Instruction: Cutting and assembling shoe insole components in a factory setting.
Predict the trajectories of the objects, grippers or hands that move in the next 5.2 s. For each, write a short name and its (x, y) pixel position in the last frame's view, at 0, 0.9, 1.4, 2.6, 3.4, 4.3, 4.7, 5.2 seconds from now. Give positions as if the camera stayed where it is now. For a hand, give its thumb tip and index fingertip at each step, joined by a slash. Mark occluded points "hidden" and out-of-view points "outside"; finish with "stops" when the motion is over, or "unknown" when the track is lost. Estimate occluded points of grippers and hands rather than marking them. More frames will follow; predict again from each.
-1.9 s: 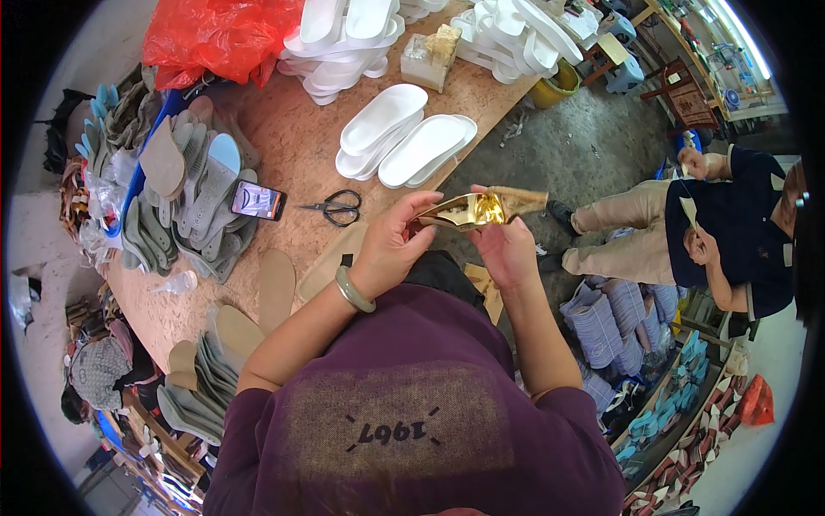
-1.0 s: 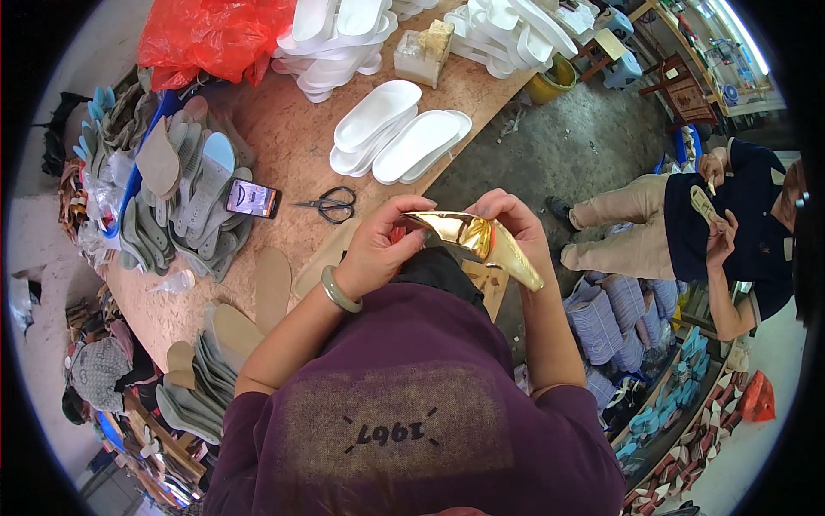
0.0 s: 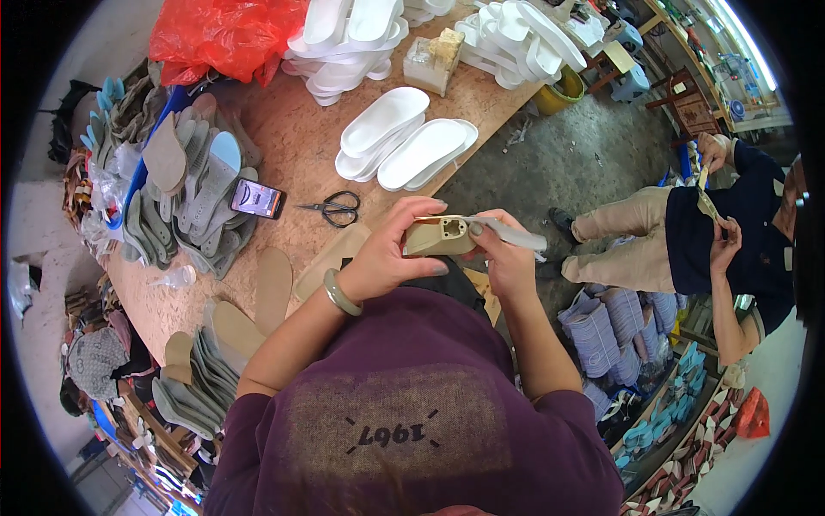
shoe heel with gold foil covering: (458, 235) (442, 191) (538, 199) (616, 199) (617, 194) (490, 92) (489, 105) (384, 175)
left hand: (442, 262)/(443, 210) (409, 215)/(418, 193) (512, 211)/(518, 201) (434, 212)/(442, 206) (429, 207)/(437, 204) (335, 279)/(341, 271) (331, 281)/(338, 272) (360, 206)/(360, 187)
right hand: (475, 225)/(468, 221) (458, 187)/(448, 183) (549, 213)/(548, 198) (617, 202)/(619, 196) (616, 200)/(618, 195) (490, 95)/(485, 91) (495, 112)/(491, 107) (420, 175)/(404, 157)

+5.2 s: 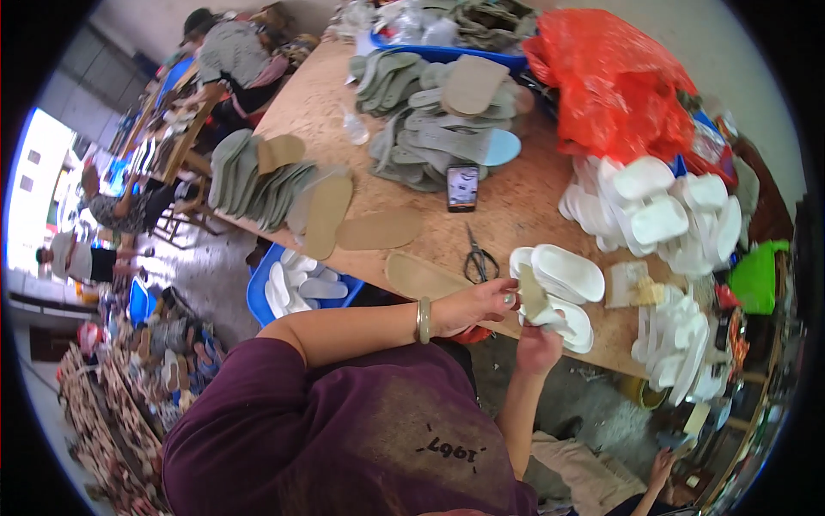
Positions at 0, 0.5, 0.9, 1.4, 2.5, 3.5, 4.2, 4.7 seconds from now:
shoe heel with gold foil covering: (535, 299) (434, 232) (541, 281) (632, 381) (638, 414) (618, 436) (664, 480) (664, 480)
large red plastic bag: (612, 88) (612, 88) (612, 88) (612, 88) (612, 88) (612, 88) (612, 88) (588, 49)
left hand: (506, 295)/(516, 283) (440, 237)/(468, 239) (487, 256)/(516, 267) (573, 326)/(581, 336) (583, 385)/(608, 393) (509, 326)/(518, 314) (378, 254)/(383, 267) (339, 202)/(348, 213)
right hand: (546, 327)/(554, 306) (461, 295)/(469, 288) (495, 323)/(504, 315) (570, 344)/(573, 340) (618, 393)/(619, 391) (626, 415)/(632, 405) (567, 147)/(602, 139) (538, 84)/(574, 61)

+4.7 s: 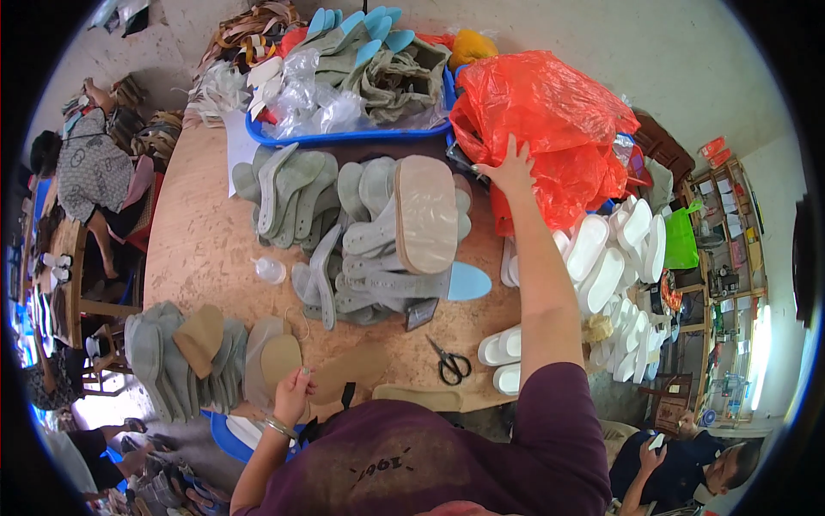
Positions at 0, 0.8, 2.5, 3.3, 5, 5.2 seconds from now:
large red plastic bag: (541, 129) (608, 113) (191, 170) (167, 217) (555, 118) (550, 111)
bundle of black straps: (464, 163) (464, 163) (466, 157) (505, 144) (495, 170) (495, 170)
left hand: (305, 370)/(315, 373) (315, 335)/(324, 333) (205, 260)/(207, 241) (191, 306)/(191, 286) (288, 257)/(291, 243) (301, 278)/(304, 263)
right hand: (477, 168)/(514, 132) (641, 114)/(640, 94) (467, 174)/(472, 144) (517, 141)/(531, 121) (552, 164)/(552, 160) (534, 165)/(535, 163)

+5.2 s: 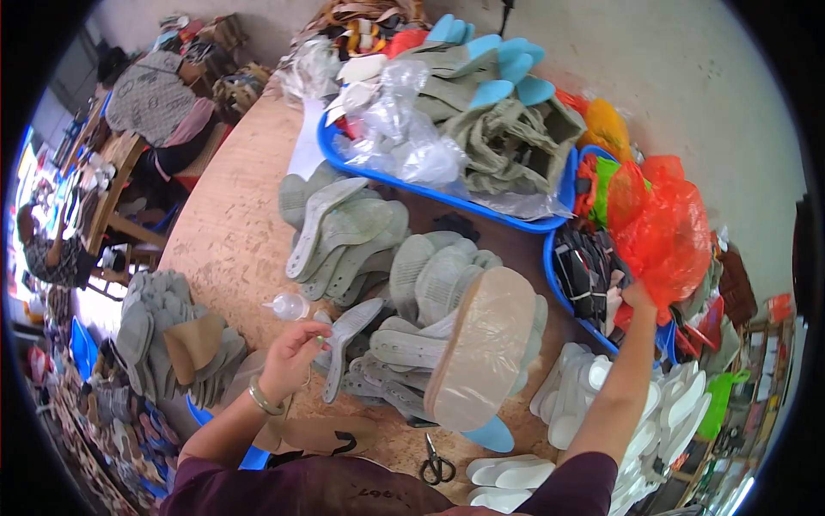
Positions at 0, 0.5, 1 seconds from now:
left hand: (316, 342)/(326, 329) (310, 337)/(320, 326) (298, 323)/(306, 311)
right hand: (622, 285)/(624, 282) (501, 181)/(482, 127) (503, 113)/(497, 111)

